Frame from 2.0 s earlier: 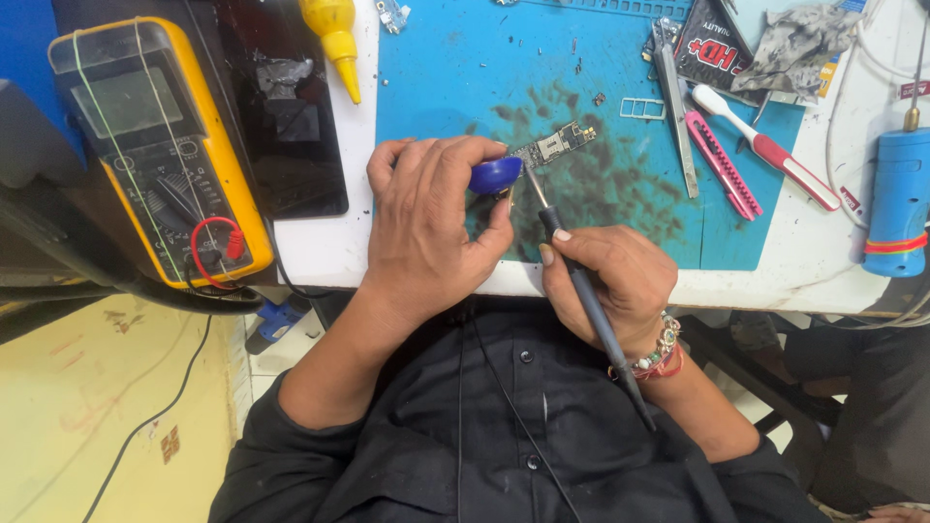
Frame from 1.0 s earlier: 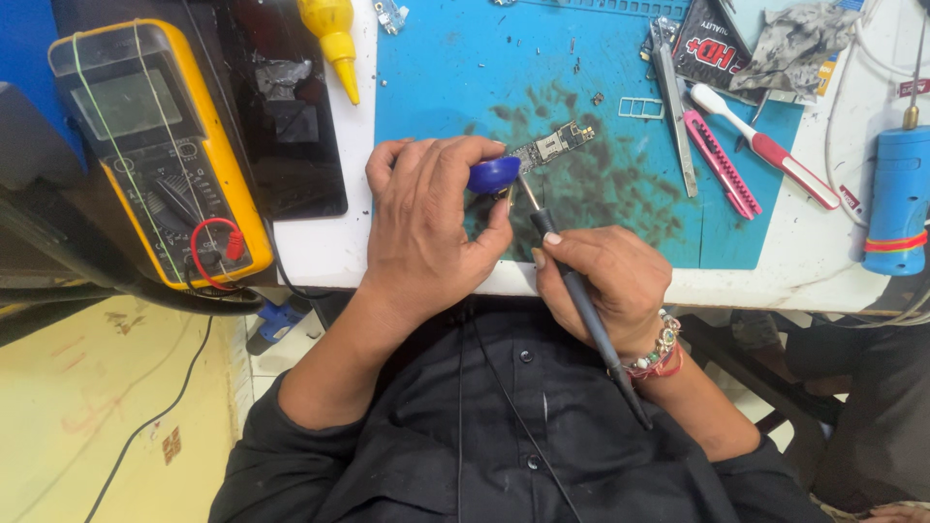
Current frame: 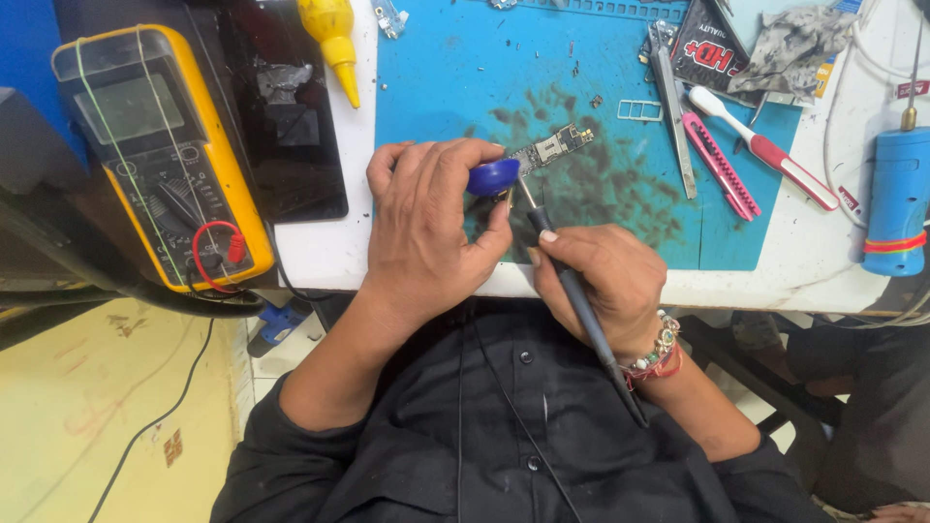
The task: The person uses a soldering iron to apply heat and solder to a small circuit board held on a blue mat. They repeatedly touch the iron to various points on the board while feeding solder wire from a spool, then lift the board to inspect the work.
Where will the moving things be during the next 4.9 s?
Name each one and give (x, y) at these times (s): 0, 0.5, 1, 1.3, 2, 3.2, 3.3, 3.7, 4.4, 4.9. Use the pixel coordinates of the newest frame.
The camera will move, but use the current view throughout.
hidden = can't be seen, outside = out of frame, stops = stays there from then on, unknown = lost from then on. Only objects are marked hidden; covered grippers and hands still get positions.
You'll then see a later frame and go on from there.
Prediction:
blue spool of solder wick: (493, 176) (493, 176) (492, 177) (493, 177) (492, 176) (481, 173) (480, 173) (481, 176) (485, 191) (488, 198)

